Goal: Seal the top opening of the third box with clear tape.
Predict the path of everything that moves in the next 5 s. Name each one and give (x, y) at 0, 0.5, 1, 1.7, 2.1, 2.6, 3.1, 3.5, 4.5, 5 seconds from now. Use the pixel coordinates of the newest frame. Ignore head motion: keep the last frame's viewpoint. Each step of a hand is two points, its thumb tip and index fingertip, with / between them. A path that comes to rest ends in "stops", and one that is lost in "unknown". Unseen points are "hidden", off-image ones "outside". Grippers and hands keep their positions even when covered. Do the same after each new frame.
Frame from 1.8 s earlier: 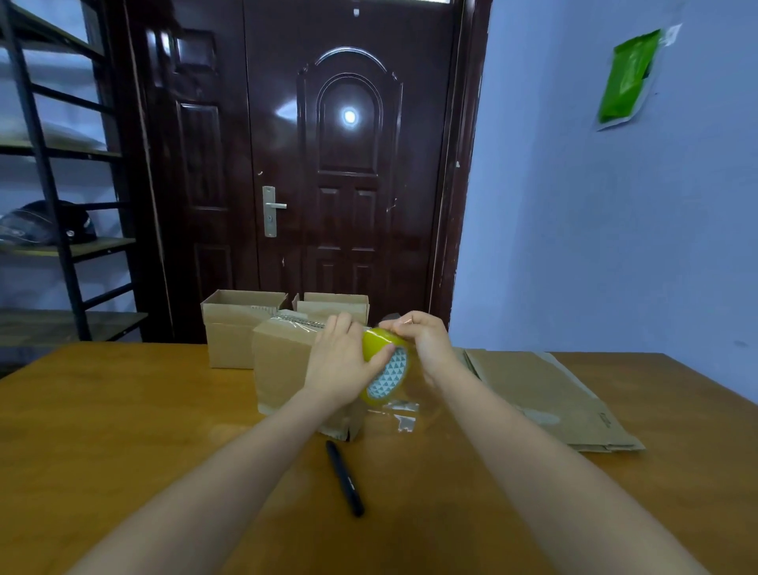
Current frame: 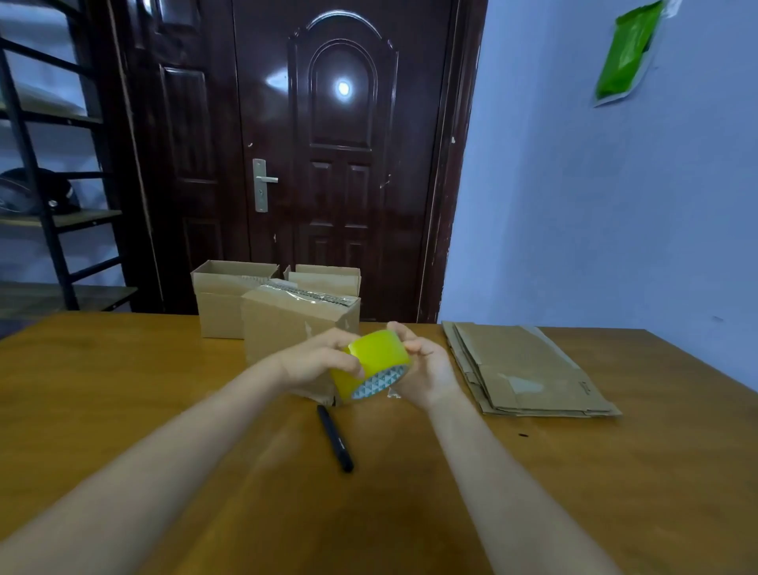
yellowish roll of clear tape: hidden (293, 423) (247, 413) (248, 423) stops
small brown cardboard box: (298, 336) (298, 336) (298, 336) (298, 336) (305, 340) (320, 337) (365, 267) (337, 207) (181, 323) (166, 318)

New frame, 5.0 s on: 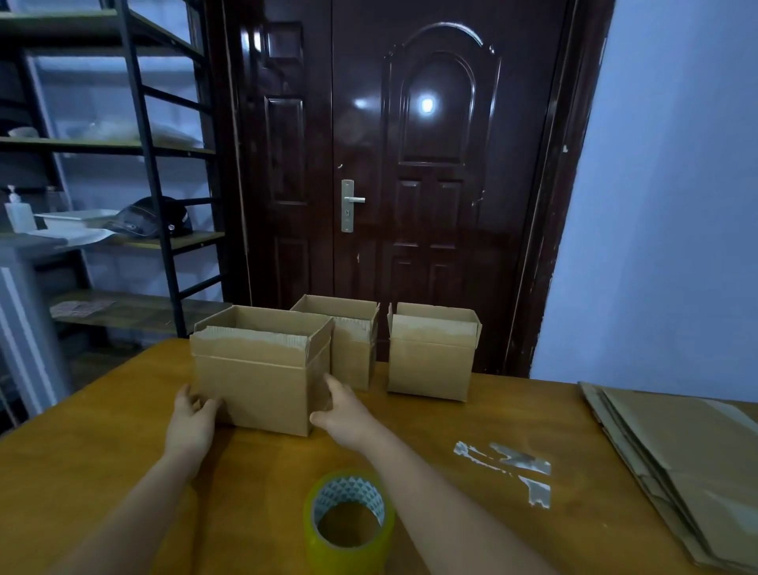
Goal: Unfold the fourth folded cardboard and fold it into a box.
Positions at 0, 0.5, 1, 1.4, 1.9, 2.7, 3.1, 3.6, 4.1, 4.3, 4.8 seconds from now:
foldable brown cardboard box: (693, 468) (693, 468) (693, 468) (732, 480) (736, 477) (574, 404) (528, 415) (500, 403) (494, 411) stops
left hand: (216, 393)/(190, 381) (327, 417)/(324, 435) (610, 402)/(596, 406) (688, 458)/(661, 450) (723, 474)/(665, 418) (567, 303)/(615, 294) (487, 300)/(520, 285) (427, 329)/(453, 329) (443, 327)/(486, 344) (474, 352)/(476, 339) (466, 361)/(425, 307)
right hand: (310, 411)/(326, 369) (452, 440)/(442, 419) (717, 421)/(698, 399) outside outside (728, 426)/(697, 444) (692, 372)/(610, 380) (589, 369)/(568, 357) (588, 369)/(558, 364) (576, 364)/(564, 384) (558, 368)/(566, 330)

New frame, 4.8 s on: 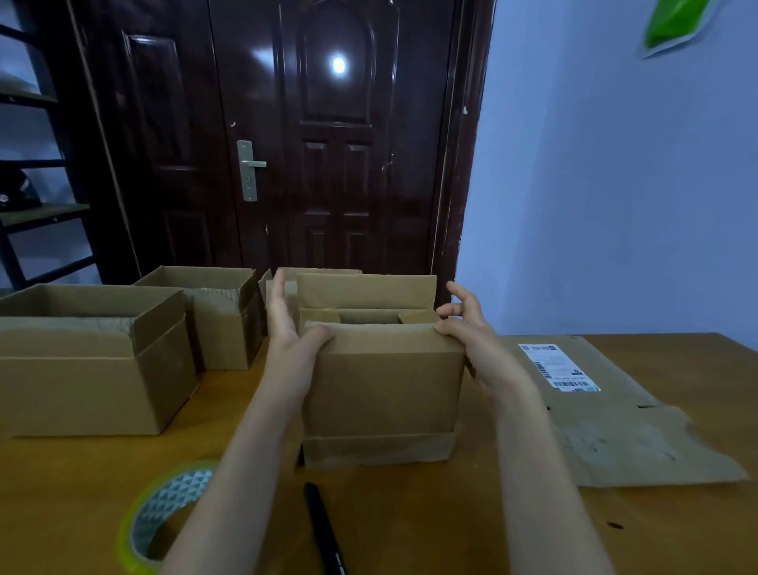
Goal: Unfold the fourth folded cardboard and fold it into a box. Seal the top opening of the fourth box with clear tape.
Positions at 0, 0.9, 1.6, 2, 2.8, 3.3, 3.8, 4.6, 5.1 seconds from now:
yellowish roll of clear tape: (169, 519) (169, 519) (169, 519) (169, 519) (187, 558) (141, 491) (174, 433) (331, 317) (400, 280)
left hand: (330, 321)/(281, 265) (334, 317)/(355, 315) (332, 321)/(348, 316) (293, 303)/(285, 272) (147, 561)/(156, 538) (66, 507)/(107, 502) (121, 405)/(125, 412) (120, 301)/(224, 298) (335, 265)/(317, 261)
right hand: (429, 319)/(439, 279) (427, 318)/(424, 328) (429, 315)/(419, 325) (443, 291)/(441, 275) (249, 507)/(217, 501) (157, 478)/(166, 453) (168, 417)/(176, 388) (304, 285)/(308, 285) (367, 244)/(366, 252)

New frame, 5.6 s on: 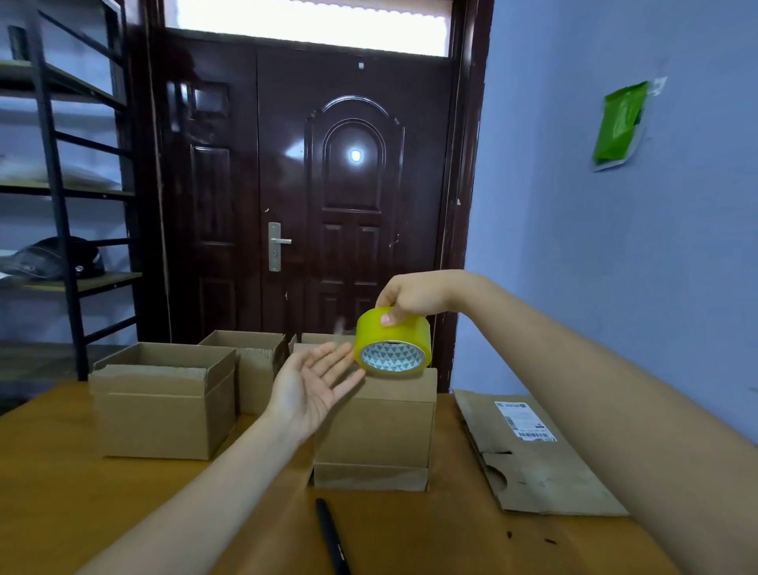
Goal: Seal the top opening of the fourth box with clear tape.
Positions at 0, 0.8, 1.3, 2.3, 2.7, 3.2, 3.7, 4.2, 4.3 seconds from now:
yellowish roll of clear tape: (393, 343) (388, 339) (391, 338) (430, 315) (445, 293) (452, 278) (441, 277) (501, 325) (498, 321)
left hand: (315, 346)/(340, 344) (346, 345)/(339, 340) (330, 347)/(326, 335) (362, 317)/(355, 316) (373, 291)/(384, 291) (380, 283)/(384, 286) (370, 294)/(376, 295) (316, 297)/(320, 301) (310, 302)/(315, 304)
right hand: (378, 322)/(377, 325) (373, 320)/(372, 324) (383, 316)/(381, 324) (406, 287)/(433, 296) (459, 245)/(441, 279) (489, 260)/(454, 268) (446, 240)/(454, 267) (487, 282)/(507, 309) (486, 282)/(506, 307)

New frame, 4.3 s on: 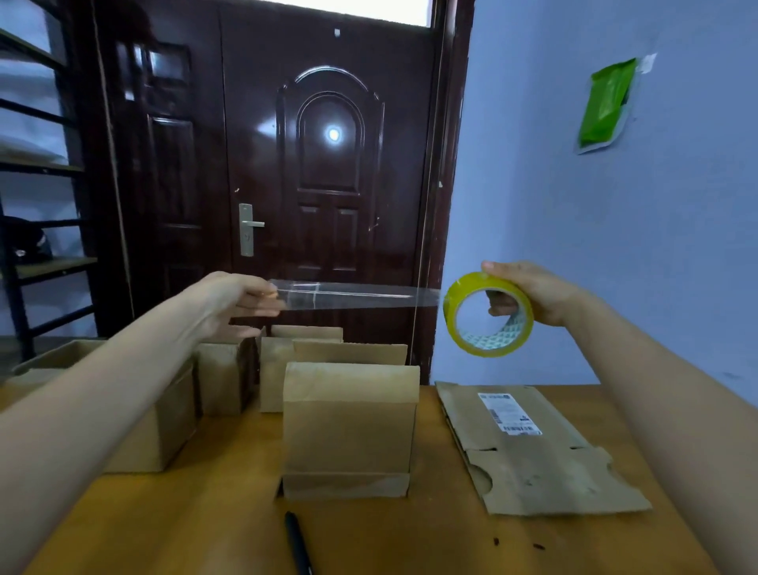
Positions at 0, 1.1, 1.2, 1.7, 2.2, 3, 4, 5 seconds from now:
yellowish roll of clear tape: (488, 314) (522, 366) (521, 363) (517, 362) (495, 370) (470, 375) (459, 394) (443, 418)
left hand: (273, 293)/(280, 295) (298, 341)/(309, 345) (299, 337)/(309, 341) (296, 339)/(307, 341) (279, 353)/(288, 347) (273, 362)/(286, 354) (265, 361)/(290, 360) (251, 359)/(246, 357)
right hand: (474, 269)/(497, 298) (481, 326)/(521, 335) (481, 325)/(521, 334) (478, 320)/(517, 333) (454, 330)/(492, 344) (430, 334)/(467, 352) (418, 361)/(450, 374) (402, 381)/(432, 390)

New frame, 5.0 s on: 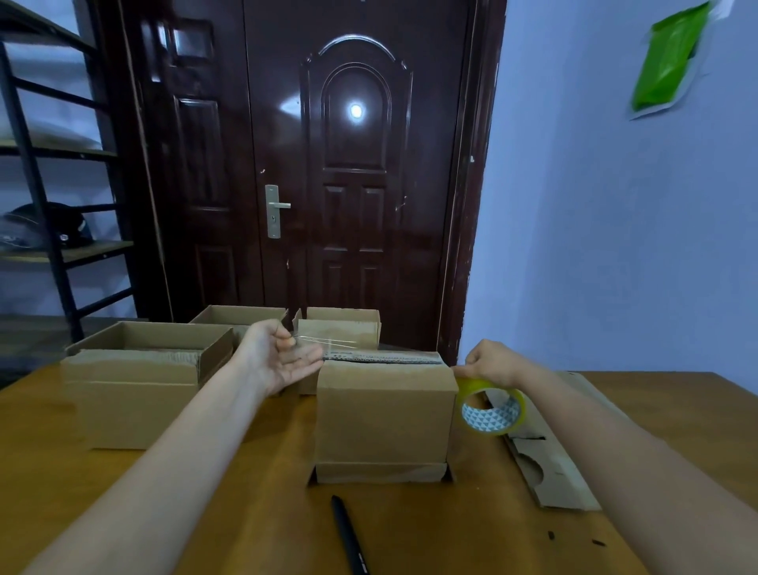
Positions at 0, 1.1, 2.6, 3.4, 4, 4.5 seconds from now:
yellowish roll of clear tape: (491, 405) (482, 416) (458, 436) (454, 442) (425, 438) (423, 435)
foldable brown cardboard box: (384, 417) (384, 416) (359, 436) (358, 435) (329, 439) (326, 440)
left hand: (294, 342)/(290, 341) (315, 389)/(311, 398) (290, 399)/(296, 402) (388, 400)/(389, 371) (368, 402)/(384, 381) (372, 404)/(387, 386)
right hand: (447, 366)/(479, 376) (444, 371)/(478, 382) (437, 396)/(441, 406) (425, 403)/(439, 416) (393, 394)/(417, 418) (388, 392)/(409, 414)

